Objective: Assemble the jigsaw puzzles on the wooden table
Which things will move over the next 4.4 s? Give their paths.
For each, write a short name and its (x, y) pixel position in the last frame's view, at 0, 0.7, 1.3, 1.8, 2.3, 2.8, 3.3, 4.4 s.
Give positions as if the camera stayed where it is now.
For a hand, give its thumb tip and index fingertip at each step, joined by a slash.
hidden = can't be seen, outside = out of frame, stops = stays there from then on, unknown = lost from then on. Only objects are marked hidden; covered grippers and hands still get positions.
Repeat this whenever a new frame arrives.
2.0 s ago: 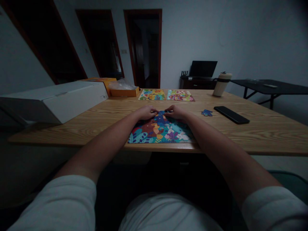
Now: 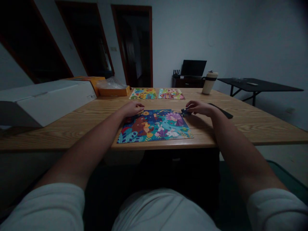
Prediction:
dark blue puzzle piece: (185, 112) (154, 106) (184, 99) (183, 101) (181, 105) (180, 108) (178, 107) (176, 109)
left hand: (144, 109)/(145, 108) (151, 108)/(152, 102) (139, 111)/(138, 108) (142, 115)/(144, 114) stops
right hand: (186, 112)/(186, 109) (148, 103)/(150, 97) (185, 101)/(184, 102) (189, 111)/(189, 111) (186, 111)/(187, 107) (178, 106)/(178, 104) (179, 103)/(177, 103) (176, 107)/(175, 106)

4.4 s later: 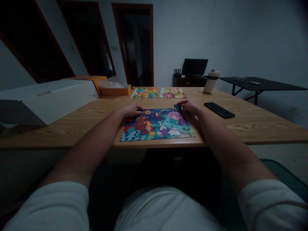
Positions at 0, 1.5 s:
left hand: (143, 114)/(144, 112) (160, 124)/(165, 116)

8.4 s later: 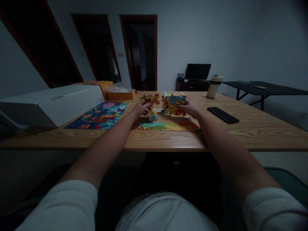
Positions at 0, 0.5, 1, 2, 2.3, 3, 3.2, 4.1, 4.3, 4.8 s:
left hand: (152, 104)/(152, 106) (157, 112)/(156, 101) unknown
right hand: (176, 107)/(176, 103) (173, 106)/(173, 101) (168, 108)/(167, 105) (175, 100)/(174, 99) (174, 103)/(174, 100) (174, 104)/(174, 102) (174, 103)/(175, 100) (173, 106)/(174, 103) (170, 108)/(170, 101) (176, 116)/(173, 112)

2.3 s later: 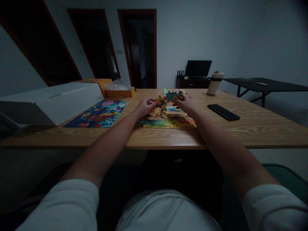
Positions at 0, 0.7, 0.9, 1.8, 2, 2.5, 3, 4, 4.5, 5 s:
left hand: (159, 103)/(157, 104) (159, 104)/(157, 104) (159, 104)/(157, 104) (160, 105)/(159, 104) (163, 109)/(162, 103) (150, 115)/(152, 113) (149, 99)/(148, 101) (149, 106)/(152, 100) (157, 112)/(155, 104) (154, 99)/(154, 98)
right hand: (173, 100)/(173, 98) (174, 102)/(173, 99) (174, 100)/(174, 97) (173, 104)/(174, 101) (170, 106)/(170, 98) (176, 114)/(173, 109) (184, 102)/(184, 102) (179, 109)/(180, 110) (176, 110)/(177, 112) (175, 107)/(174, 104)

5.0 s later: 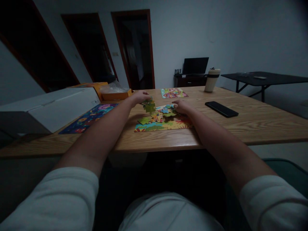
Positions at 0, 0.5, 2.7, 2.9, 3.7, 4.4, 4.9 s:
yellow and green jigsaw puzzle: (162, 119) (162, 119) (169, 119) (168, 119) (163, 115) stops
green and yellow puzzle edge strip: (163, 127) (163, 127) (163, 127) (163, 127) (163, 127) (169, 136) (171, 141)
left hand: (151, 100)/(151, 99) (159, 98)/(159, 91) (171, 106)/(168, 100) (168, 103)/(167, 98) (163, 105)/(162, 101) (131, 145)/(136, 135) (159, 154)/(163, 143)
right hand: (173, 107)/(172, 104) (167, 100)/(164, 98) (177, 100)/(177, 100) (173, 98)/(174, 95) unknown

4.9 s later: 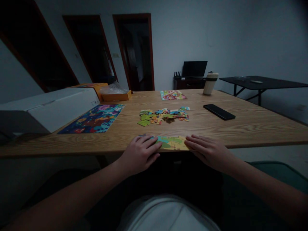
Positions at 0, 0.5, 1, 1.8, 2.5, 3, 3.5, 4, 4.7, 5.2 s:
green and yellow puzzle edge strip: (170, 143) (166, 127) (164, 120) (164, 129) (164, 135) (160, 134) (161, 134) (159, 134) hidden hidden
left hand: (158, 156)/(162, 145) (149, 133)/(149, 132) (149, 119)/(148, 118) (166, 135)/(166, 129) (161, 143)/(162, 136) (157, 142)/(161, 134) (157, 142)/(160, 134) (151, 148)/(154, 134) (166, 137)/(165, 124) (161, 126)/(159, 118)
right hand: (194, 152)/(183, 145) (183, 128)/(177, 125) (178, 124)/(174, 123) (172, 129)/(168, 127) (172, 133)/(170, 131) (179, 120)/(175, 116) (181, 123)/(177, 123) (185, 131)/(180, 132) (176, 137)/(168, 129) unknown

